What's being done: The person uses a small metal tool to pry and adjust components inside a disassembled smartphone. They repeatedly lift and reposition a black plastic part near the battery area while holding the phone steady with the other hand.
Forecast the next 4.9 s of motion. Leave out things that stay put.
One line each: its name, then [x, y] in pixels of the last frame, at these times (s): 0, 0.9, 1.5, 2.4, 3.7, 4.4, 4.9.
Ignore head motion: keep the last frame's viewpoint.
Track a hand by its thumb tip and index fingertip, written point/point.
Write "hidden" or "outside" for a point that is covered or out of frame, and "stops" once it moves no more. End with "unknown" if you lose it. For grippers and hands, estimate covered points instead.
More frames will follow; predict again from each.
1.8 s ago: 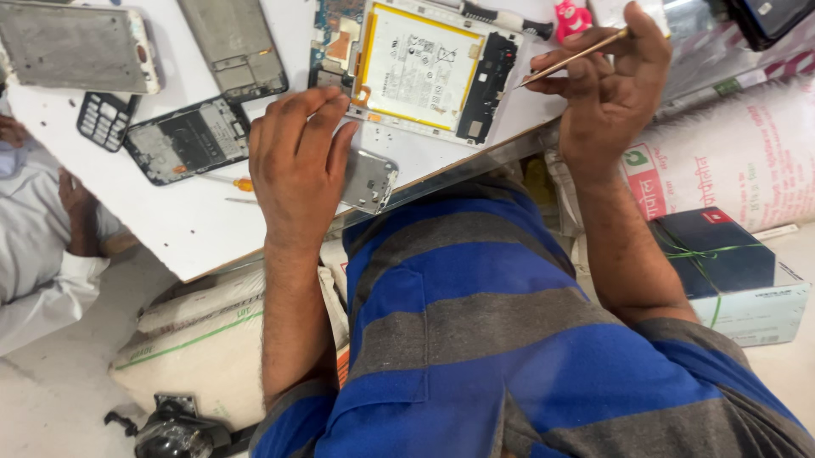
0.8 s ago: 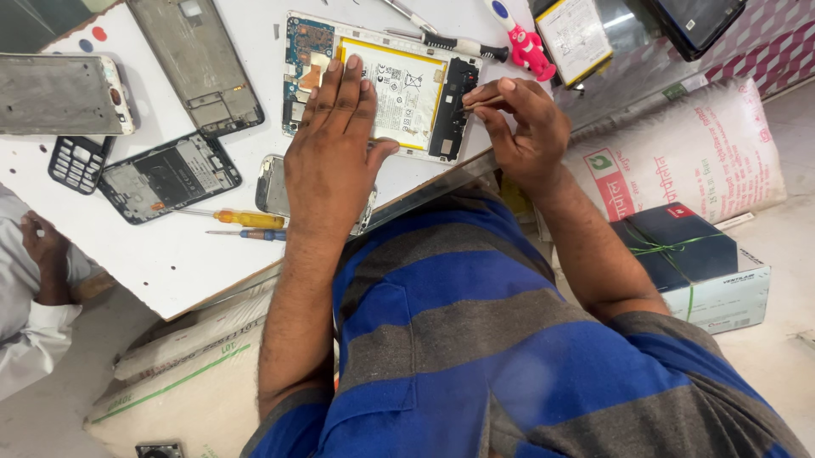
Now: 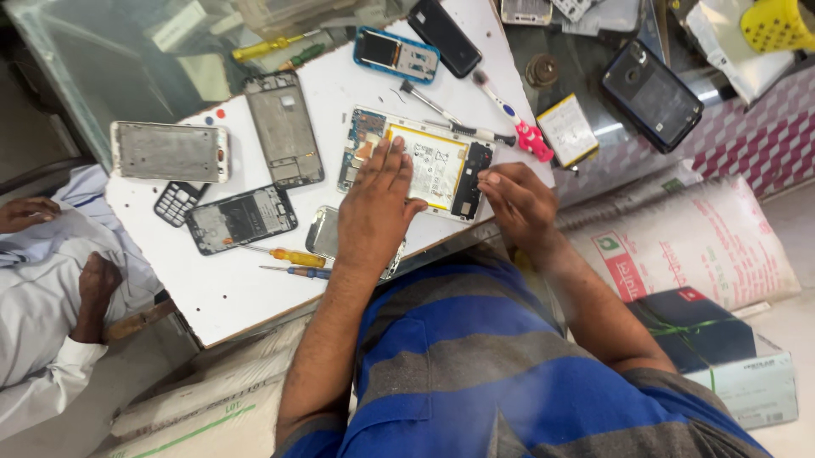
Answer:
right hand: [479, 184]/[492, 172] [483, 191]/[489, 181] [488, 186]/[496, 172] [500, 180]/[514, 157] [474, 190]/[489, 174] [479, 190]/[477, 185] [481, 185]/[484, 173]

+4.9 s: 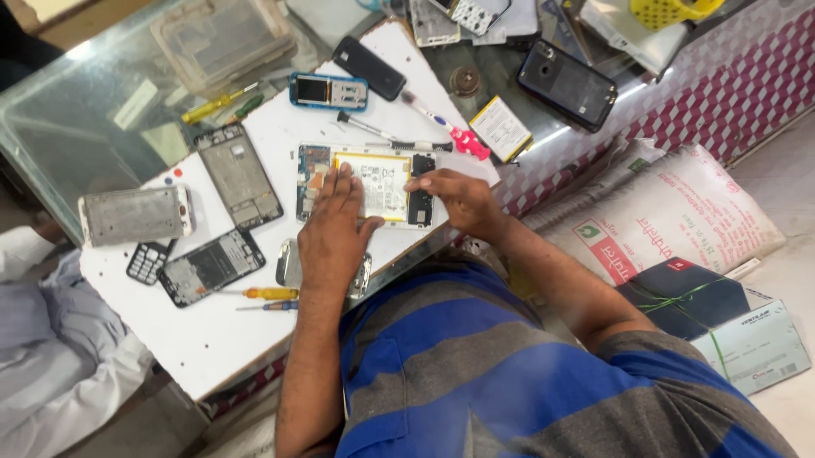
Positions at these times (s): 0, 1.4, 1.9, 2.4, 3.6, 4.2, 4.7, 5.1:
thin copper-coloured metal screwdriver: [433, 184] [415, 188] [411, 189] [415, 187] [448, 169] [450, 167] [447, 170] [431, 184]
left hand: [380, 223]/[356, 181] [403, 202]/[396, 184] [405, 201]/[400, 185] [404, 202]/[400, 184] [369, 224]/[362, 218] [336, 247]/[333, 238] [332, 238]/[316, 222] [378, 229]/[359, 183]
right hand: [428, 192]/[423, 181] [410, 192]/[409, 178] [418, 193]/[411, 179] [412, 202]/[410, 184] [451, 170]/[472, 138] [451, 168]/[473, 135] [446, 174]/[473, 136] [431, 192]/[446, 159]

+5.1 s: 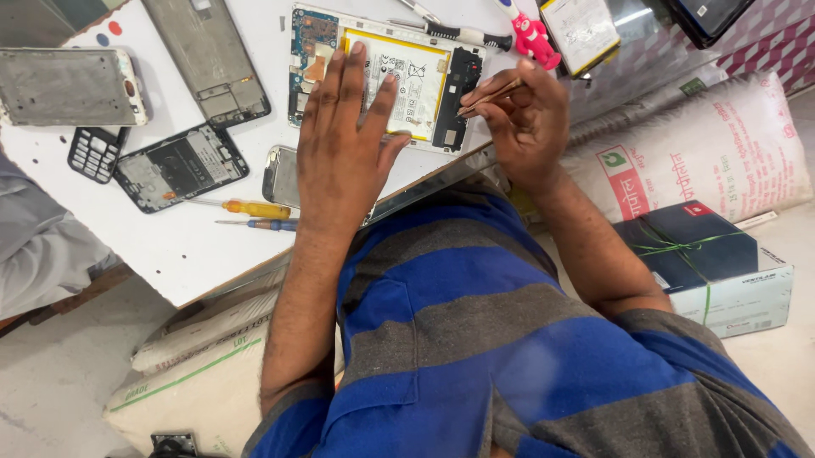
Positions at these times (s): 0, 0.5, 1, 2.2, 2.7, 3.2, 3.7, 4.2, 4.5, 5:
thin copper-coloured metal screwdriver: [492, 95] [496, 136] [485, 151] [477, 159] [474, 152] [477, 148] [483, 145] [476, 138] stops
left hand: [407, 144]/[392, 79] [415, 147]/[396, 80] [417, 144]/[396, 78] [418, 136]/[399, 70] [426, 136]/[399, 70] [422, 140]/[393, 69] [427, 140]/[396, 66] stops
right hand: [485, 105]/[525, 62] [495, 143]/[522, 114] [478, 155]/[503, 140] [483, 161]/[482, 164] [457, 156]/[481, 149] [471, 142]/[486, 140] [471, 145]/[489, 133] [468, 149]/[484, 129] [474, 132]/[480, 124] [474, 143]/[481, 136]

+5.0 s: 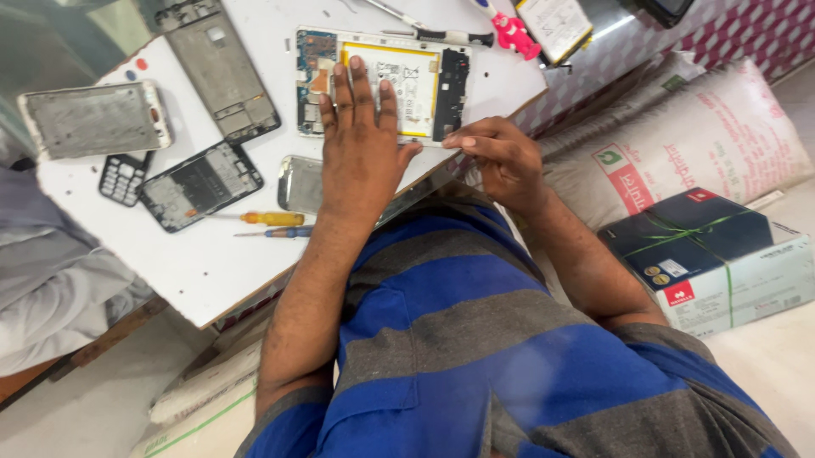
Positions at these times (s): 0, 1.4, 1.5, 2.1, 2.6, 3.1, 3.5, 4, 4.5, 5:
thin copper-coloured metal screwdriver: [461, 145] [471, 131] [477, 127] [482, 107] [467, 106] [479, 79] [488, 72] [477, 103] [471, 116] [454, 131]
left hand: [419, 147]/[383, 80] [418, 144]/[384, 79] [418, 144]/[383, 78] [439, 146]/[421, 127] [420, 147]/[412, 144] [364, 163]/[357, 152] [339, 152]/[337, 140] [398, 148]/[380, 97] [416, 152]/[394, 90] [412, 147]/[393, 89]
right hand: [463, 148]/[466, 139] [473, 130]/[484, 117] [481, 128]/[495, 107] [486, 105]/[520, 65] [472, 105]/[501, 62] [483, 75]/[510, 36] [492, 71]/[523, 29] [472, 115]/[503, 67] [467, 127]/[489, 89] [447, 138]/[462, 119]

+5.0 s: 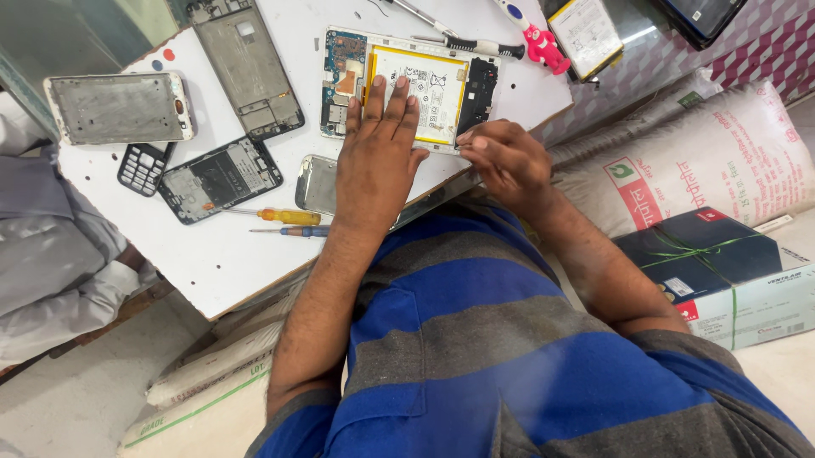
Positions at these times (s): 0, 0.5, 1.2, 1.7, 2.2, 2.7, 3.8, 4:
thin copper-coloured metal screwdriver: [471, 146] [456, 156] [462, 157] [453, 170] [454, 161] [443, 157] [456, 159] [454, 156]
right hand: [463, 153]/[480, 137] [461, 155]/[460, 156] [452, 153]/[466, 153] [441, 177]/[451, 170] [442, 169]/[456, 155] [456, 155]/[458, 156] [444, 162]/[459, 149] [446, 153]/[455, 151]

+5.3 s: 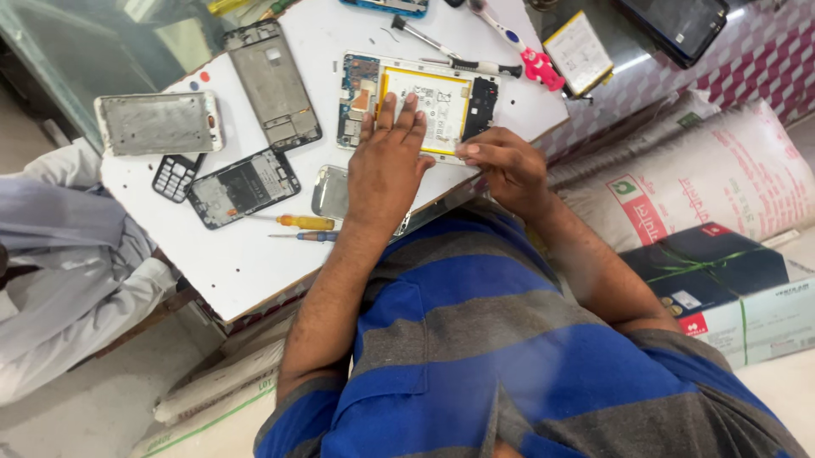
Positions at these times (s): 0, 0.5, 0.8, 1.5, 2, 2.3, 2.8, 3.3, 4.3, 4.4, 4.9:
thin copper-coloured metal screwdriver: [466, 155] [475, 140] [501, 117] [478, 120] [494, 97] [494, 95] [495, 92] [475, 93] [457, 86] stops
left hand: [430, 164]/[421, 115] [433, 165]/[418, 115] [438, 170]/[421, 114] [444, 153]/[434, 148] [397, 174]/[388, 166] [396, 174]/[386, 154] [399, 174]/[390, 168] [411, 170]/[397, 153] [407, 177]/[406, 167] [399, 178]/[395, 170] [389, 171]/[388, 161]
right hand: [472, 153]/[470, 147] [480, 144]/[488, 122] [506, 119]/[527, 86] [481, 127]/[507, 86] [495, 102]/[524, 66] [492, 101]/[521, 63] [494, 94]/[524, 58] [475, 95]/[501, 54] [455, 89]/[477, 54] stops

